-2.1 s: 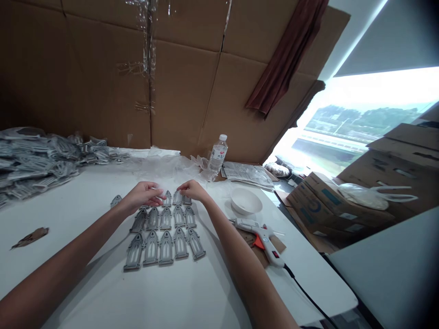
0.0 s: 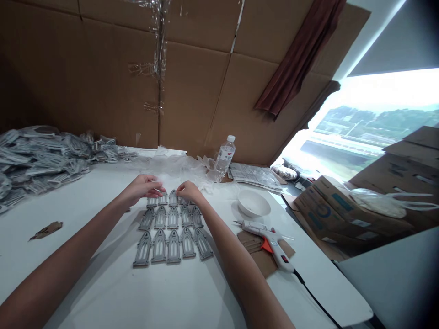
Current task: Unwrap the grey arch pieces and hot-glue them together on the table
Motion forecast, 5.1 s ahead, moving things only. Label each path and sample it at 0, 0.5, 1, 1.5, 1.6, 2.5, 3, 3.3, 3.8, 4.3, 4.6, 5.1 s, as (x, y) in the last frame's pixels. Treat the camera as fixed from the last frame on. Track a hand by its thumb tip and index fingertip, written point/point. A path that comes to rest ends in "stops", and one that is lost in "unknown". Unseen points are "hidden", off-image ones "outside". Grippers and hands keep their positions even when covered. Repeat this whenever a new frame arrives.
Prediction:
stack of small translucent film pieces: (163, 186) (165, 187) (162, 186) (152, 177) (153, 177) (158, 186) (147, 179) (148, 178) (153, 184) (153, 184) (149, 181) (144, 176)
left hand: (167, 182)/(162, 187) (168, 184)/(163, 188) (166, 184)/(161, 188) (156, 176)/(153, 180) (156, 175)/(152, 180) (162, 188)/(156, 189) (154, 181)/(147, 183) (154, 181)/(147, 183) (157, 186)/(150, 188) (156, 186)/(150, 188) (154, 184)/(148, 186) (150, 180)/(143, 183)
right hand: (179, 195)/(176, 195) (168, 180)/(170, 183) (174, 174)/(174, 177) (168, 193)/(164, 190) (169, 194)/(161, 192) (163, 181)/(164, 182) (160, 188)/(159, 191) (157, 194)/(154, 195) (156, 181)/(158, 186) (161, 180)/(159, 179) (164, 179)/(165, 179) (156, 206)/(154, 209)

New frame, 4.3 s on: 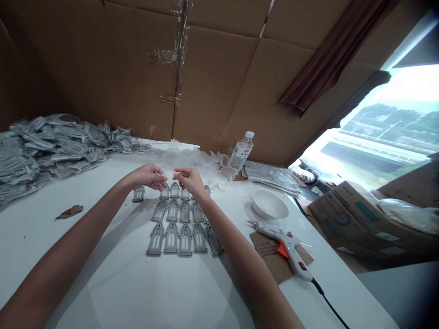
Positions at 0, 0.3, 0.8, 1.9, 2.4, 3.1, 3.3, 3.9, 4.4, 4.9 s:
stack of small translucent film pieces: (167, 177) (164, 174) (159, 169) (159, 168) (159, 167) (167, 176) (169, 178) (173, 182) stops
left hand: (170, 180)/(164, 181) (169, 177)/(162, 179) (165, 173)/(157, 175) (165, 172)/(158, 175) (165, 172)/(158, 175) (171, 181)/(165, 183) (174, 185)/(168, 186) (177, 190)/(171, 191) (175, 188)/(168, 190) (178, 192)/(171, 193)
right hand: (175, 174)/(173, 173) (179, 173)/(179, 174) (169, 199)/(168, 203) (163, 212)/(160, 216) (169, 203)/(166, 206) (178, 191)/(175, 189) (179, 181)/(178, 182) (189, 182)/(184, 183) (187, 206)/(188, 211) (188, 218)/(190, 217)

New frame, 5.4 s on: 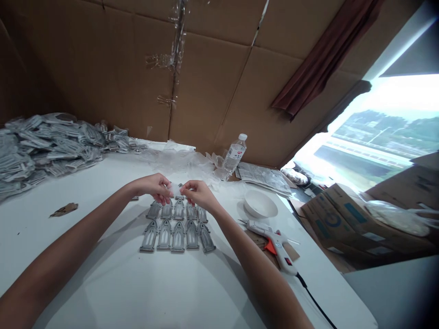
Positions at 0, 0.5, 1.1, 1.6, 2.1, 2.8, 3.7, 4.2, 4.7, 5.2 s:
stack of small translucent film pieces: (174, 188) (172, 189) (179, 198) (178, 196) (177, 196) (184, 208) (184, 210) (183, 206) (176, 198) (179, 207)
left hand: (176, 197)/(169, 197) (174, 195)/(167, 197) (180, 208)/(173, 206) (180, 205)/(173, 205) (179, 206)/(172, 205) (184, 220)/(177, 218) (184, 222)/(177, 220) (181, 217)/(175, 216) (176, 209)/(170, 209) (176, 220)/(172, 219)
right hand: (180, 190)/(182, 193) (199, 201)/(199, 206) (185, 203)/(188, 206) (206, 203)/(204, 206) (202, 216)/(201, 216) (197, 207)/(198, 210) (192, 216)/(193, 215) (196, 207)/(196, 211) (201, 238)/(199, 240) (186, 209)/(186, 209)

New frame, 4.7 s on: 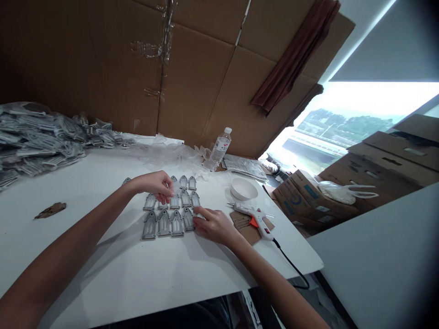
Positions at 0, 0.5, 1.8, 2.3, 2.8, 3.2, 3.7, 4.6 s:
stack of small translucent film pieces: (175, 187) (179, 195) (171, 187) (173, 194) (157, 176) (161, 182) hidden hidden
left hand: (176, 197)/(170, 198) (178, 206)/(173, 207) (169, 197)/(165, 196) (172, 201)/(168, 201) (156, 186)/(153, 184) (161, 193)/(164, 183) (137, 179)/(141, 150) (137, 177)/(141, 159)
right hand: (199, 222)/(196, 223) (185, 196)/(184, 197) (189, 228)/(192, 223) (180, 198)/(181, 201) (173, 213)/(174, 215) (165, 184)/(165, 188) (154, 218)/(155, 220) (243, 193)/(243, 189)

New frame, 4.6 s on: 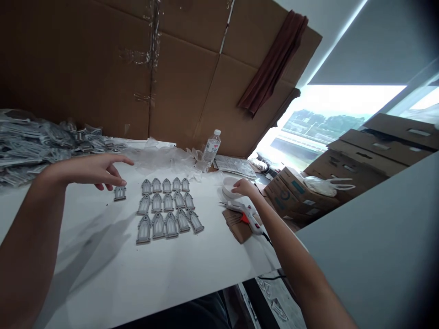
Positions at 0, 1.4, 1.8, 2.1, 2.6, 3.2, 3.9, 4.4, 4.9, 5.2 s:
left hand: (130, 181)/(132, 163) (129, 181)/(132, 166) (124, 177)/(127, 163) (120, 173)/(122, 161) (113, 168)/(117, 159) (116, 170)/(120, 161) (177, 205)/(177, 198) (186, 237)/(193, 230) (181, 235)/(190, 229) (181, 232)/(190, 228)
right hand: (234, 191)/(234, 187) (236, 186)/(232, 182) (217, 172)/(216, 173) (154, 180)/(154, 184) (123, 185)/(127, 189) (139, 168)/(140, 171) (247, 221)/(255, 222) (241, 215)/(253, 219) (245, 216)/(252, 221) (245, 220)/(251, 218)

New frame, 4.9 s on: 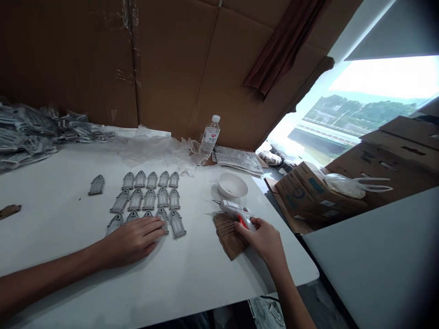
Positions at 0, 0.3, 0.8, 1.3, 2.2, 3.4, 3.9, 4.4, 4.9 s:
white hot glue gun with orange trigger: (242, 216) (241, 214) (219, 194) (213, 199) stops
left hand: (153, 239)/(166, 233) (153, 236)/(165, 232) (154, 236)/(166, 233) (155, 236)/(164, 234) (168, 261)/(179, 250) (167, 261)/(177, 252) stops
right hand: (236, 221)/(247, 227) (234, 227)/(244, 224) (213, 210)/(226, 200) (209, 215)/(218, 203) (209, 215)/(215, 204) stops

